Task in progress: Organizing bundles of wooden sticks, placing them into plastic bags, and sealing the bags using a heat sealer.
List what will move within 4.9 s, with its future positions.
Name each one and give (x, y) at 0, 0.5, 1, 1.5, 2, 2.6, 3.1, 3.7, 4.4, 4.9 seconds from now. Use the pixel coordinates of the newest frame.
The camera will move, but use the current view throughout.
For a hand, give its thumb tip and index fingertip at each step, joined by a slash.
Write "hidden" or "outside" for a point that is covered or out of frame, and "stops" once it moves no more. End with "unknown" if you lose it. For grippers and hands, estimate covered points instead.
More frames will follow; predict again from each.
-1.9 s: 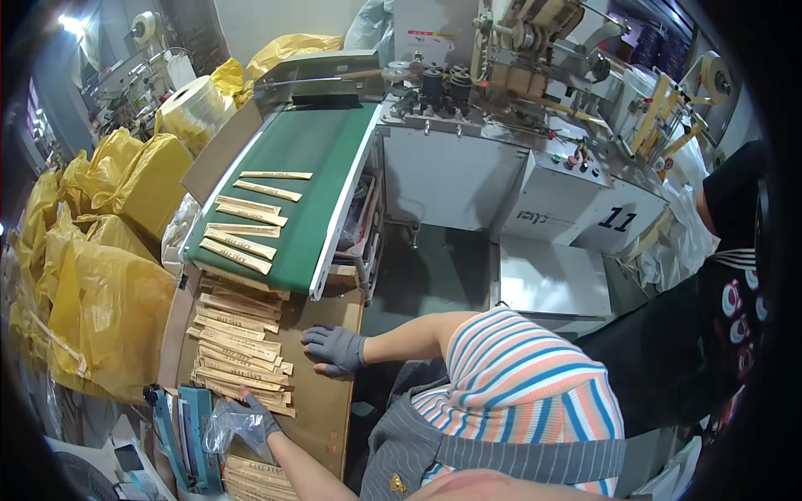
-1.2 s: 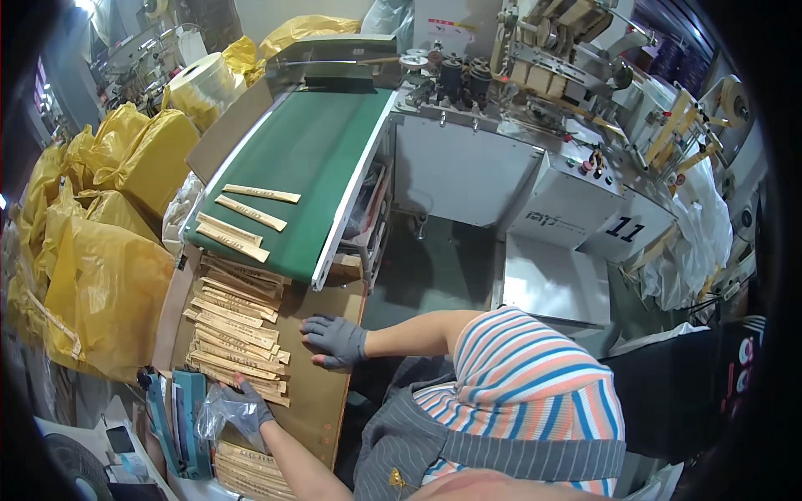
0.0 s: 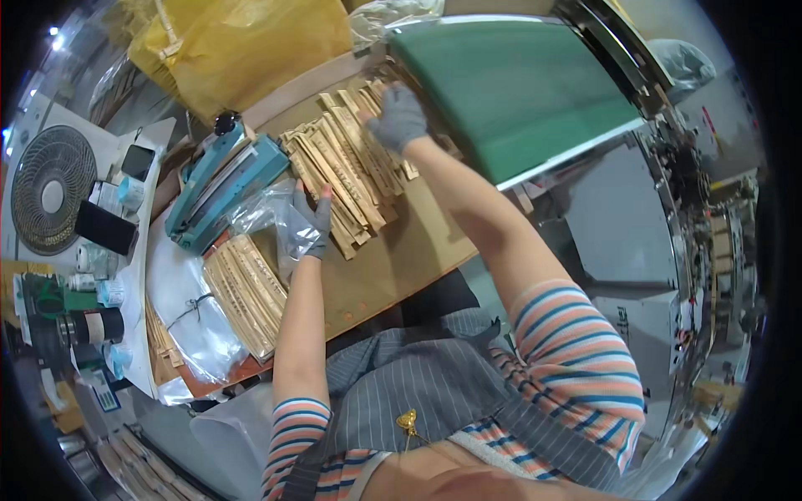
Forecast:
teal heat sealer: (226, 184) (226, 184) (226, 184) (226, 184) (226, 184) (226, 184) (226, 184) (215, 188) (217, 185) (216, 202)
bundle of paper-wrapped sticks: (348, 165) (328, 178) (304, 231) (372, 332) (368, 337) (313, 191) (295, 233) (281, 252) (259, 238) (224, 371)
small clear plastic bag: (263, 213) (278, 207) (248, 260) (285, 340) (342, 315) (313, 211) (287, 253) (276, 246) (259, 236) (220, 363)
sealed pack of sticks: (246, 294) (246, 294) (246, 294) (246, 294) (246, 294) (246, 294) (246, 294) (246, 294) (246, 294) (242, 252)
left hand: (327, 189)/(295, 181) (325, 167)/(316, 166) (346, 270)/(322, 225) (257, 318)/(254, 299) (378, 386)/(358, 392) (237, 224)/(240, 225) (222, 249)/(232, 232) (253, 231)/(252, 224) (236, 218)/(235, 213) (213, 365)/(198, 352)
right hand: (366, 115)/(388, 92) (323, 166)/(323, 158) (306, 279)/(294, 200) (298, 313)/(262, 301) (400, 330)/(377, 318) (344, 137)/(347, 124) (310, 175)/(300, 110) (210, 119)/(224, 111) (243, 126)/(251, 121) (252, 275)/(260, 270)

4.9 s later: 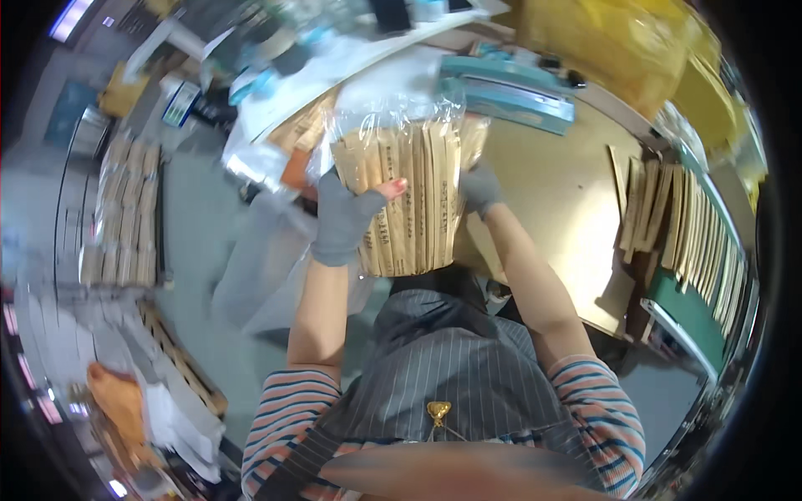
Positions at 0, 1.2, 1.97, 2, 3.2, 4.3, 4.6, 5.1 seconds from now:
bundle of paper-wrapped sticks: (403, 198) (307, 263) hidden hidden hidden hidden hidden hidden
small clear plastic bag: (401, 188) (307, 263) hidden hidden hidden hidden hidden hidden
bundle of paper-wrapped sticks: (677, 225) (677, 225) (677, 225) (677, 225) (632, 188) (633, 198) (632, 197) (609, 182)
small clear plastic bag: hidden hidden (362, 179) (361, 178) (435, 159) (504, 143) (509, 147) (517, 152)
large translucent plastic sack: (263, 269) (298, 281) (285, 269) stops
left hand: (397, 183)/(390, 160) (232, 330)/(247, 345) (357, 172)/(350, 168) (354, 171)/(347, 167) (494, 170)/(487, 156) (553, 173)/(547, 151) (563, 176)/(552, 153) (570, 144)/(556, 146)
right hand: (452, 163)/(455, 166) (307, 251)/(299, 245) (513, 264)/(525, 240) (512, 263)/(524, 239) (600, 178)/(621, 178) (702, 227)/(708, 237) (698, 226)/(705, 231) (598, 155)/(605, 169)

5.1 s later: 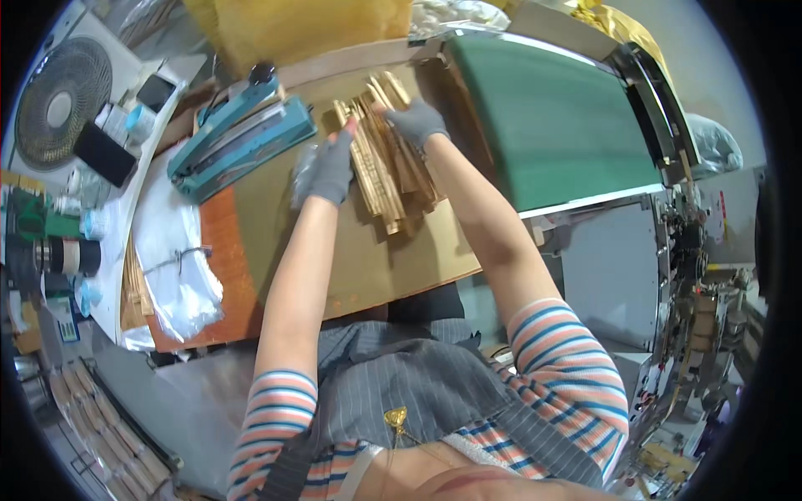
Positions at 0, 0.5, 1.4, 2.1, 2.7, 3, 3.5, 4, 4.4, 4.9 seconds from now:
teal heat sealer: (238, 140) (238, 140) (238, 140) (238, 140) (238, 140) (238, 140) (247, 126) (248, 130) (242, 127) (251, 131)
bundle of paper-wrapped sticks: (386, 153) (307, 181) (355, 373) (370, 340) (314, 201) (268, 290) (294, 225) (271, 195) (274, 195) (278, 228)
small clear plastic bag: (307, 173) (237, 179) (254, 282) (349, 305) (314, 191) (271, 272) (296, 216) (275, 193) (276, 193) (275, 217)
left hand: (349, 128)/(344, 135) (336, 197)/(304, 149) (262, 281)/(273, 251) (345, 292)/(326, 292) (241, 169)/(248, 153) (233, 212)/(250, 184) (285, 187)/(283, 178) (254, 162)/(257, 160) (249, 160)/(252, 157) (295, 258)/(281, 243)
right hand: (388, 113)/(410, 116) (331, 190)/(329, 125) (326, 278)/(305, 280) (378, 265)/(382, 253) (387, 104)/(388, 107) (313, 207)/(326, 169) (276, 67)/(292, 64) (290, 75)/(299, 75) (284, 77)/(296, 67) (311, 261)/(319, 228)

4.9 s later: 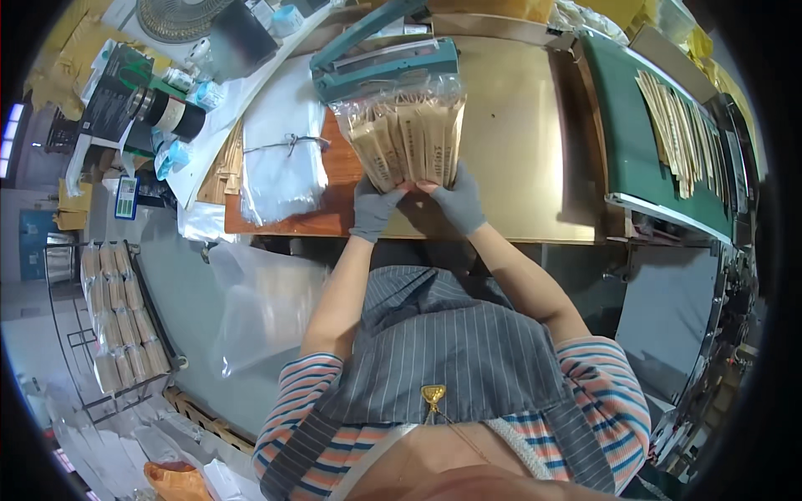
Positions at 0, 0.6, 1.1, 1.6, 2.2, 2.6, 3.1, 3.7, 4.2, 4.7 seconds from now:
bundle of paper-wrapped sticks: (405, 140) (364, 151) stops
small clear plastic bag: (402, 132) (366, 149) stops
bundle of paper-wrapped sticks: (677, 132) (677, 132) (677, 132) (677, 132) (677, 132) (677, 132) (677, 132) (544, 112) (510, 133) (510, 133)
small clear plastic bag: hidden (296, 190) (431, 166) (307, 139) (221, 88) (221, 83) (307, 107) (412, 128) (436, 126) (434, 127)
black smartphone: (243, 35) (243, 35) (243, 35) (243, 35) (238, 19) (241, 21) (247, 32) stops
left hand: (406, 178)/(395, 162) (283, 189)/(283, 188) (391, 167)/(409, 165) (342, 152)/(349, 130) (271, 18)/(215, 41) (271, 15)/(222, 38) (378, 69)/(336, 57) (461, 128)/(434, 116) (490, 133)/(460, 111) (485, 133)/(457, 117)
right hand: (423, 182)/(436, 158) (487, 198)/(493, 182) (457, 165)/(466, 167) (485, 218)/(498, 188) (488, 221)/(498, 193) (489, 223)/(500, 195) (487, 215)/(497, 187) (547, 89)/(558, 82) (524, 196)/(528, 194) (512, 211)/(515, 212)

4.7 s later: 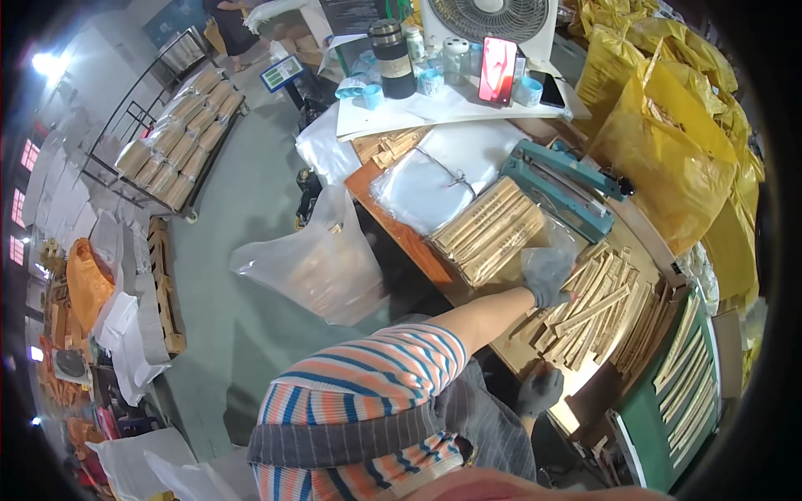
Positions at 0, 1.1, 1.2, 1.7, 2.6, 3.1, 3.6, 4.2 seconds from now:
bundle of paper-wrapped sticks: (589, 311) (589, 311) (589, 311) (586, 308) (585, 297) (502, 361) (507, 354) (603, 300)
small clear plastic bag: (549, 261) (535, 255) (529, 249) (526, 259) (558, 228) (519, 284) (528, 325) (604, 299)
left hand: (575, 296)/(569, 268) (554, 286)/(554, 253) (557, 289)/(558, 255) (594, 275)/(574, 262) (555, 330)/(589, 293) (526, 277)/(540, 277) (485, 367)/(469, 353) (593, 247)/(587, 248)
right hand: (543, 364)/(545, 366) (684, 380)/(687, 393) (673, 362)/(685, 368) (629, 300)/(637, 320) (561, 321)/(614, 277) (550, 321)/(538, 290) (511, 373)/(504, 349) (659, 309)/(660, 309)

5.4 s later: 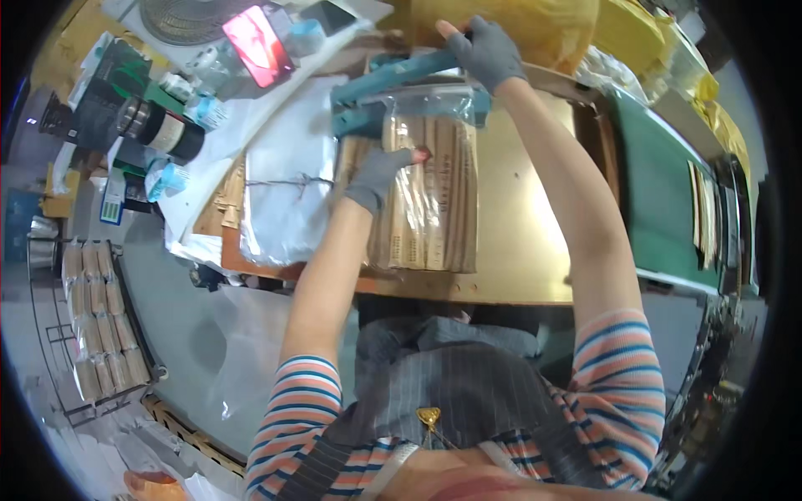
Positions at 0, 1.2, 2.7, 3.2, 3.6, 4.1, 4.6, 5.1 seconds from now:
teal heat sealer: (403, 90) (416, 104) stops
bundle of paper-wrapped sticks: (352, 160) (397, 169) hidden hidden hidden hidden hidden hidden
small clear plastic bag: (352, 158) (396, 166) hidden hidden hidden hidden hidden hidden
bundle of paper-wrapped sticks: (429, 192) (331, 238) (241, 345) hidden hidden hidden hidden hidden
small clear plastic bag: (429, 183) (329, 234) (241, 345) hidden hidden hidden hidden hidden
bundle of paper-wrapped sticks: (703, 213) (703, 213) (703, 213) (703, 213) (703, 213) (703, 213) (568, 171) (616, 195)
small clear plastic bag: hidden hidden hidden hidden (349, 221) (456, 264) (394, 191) (429, 160)
left hand: (425, 156)/(417, 153) (313, 230)/(303, 207) (203, 357)/(211, 367) (272, 231)/(263, 224) (342, 209)/(348, 211) (425, 249)/(457, 230) (461, 189)/(448, 171) (491, 183)/(474, 153)
right hand: (457, 29)/(474, 31) (401, 182)/(411, 158) (268, 310)/(238, 275) (448, 285)/(447, 258) (512, 279)/(507, 258) (479, 236)/(482, 233) (558, 163)/(580, 160) (677, 210)/(693, 224)

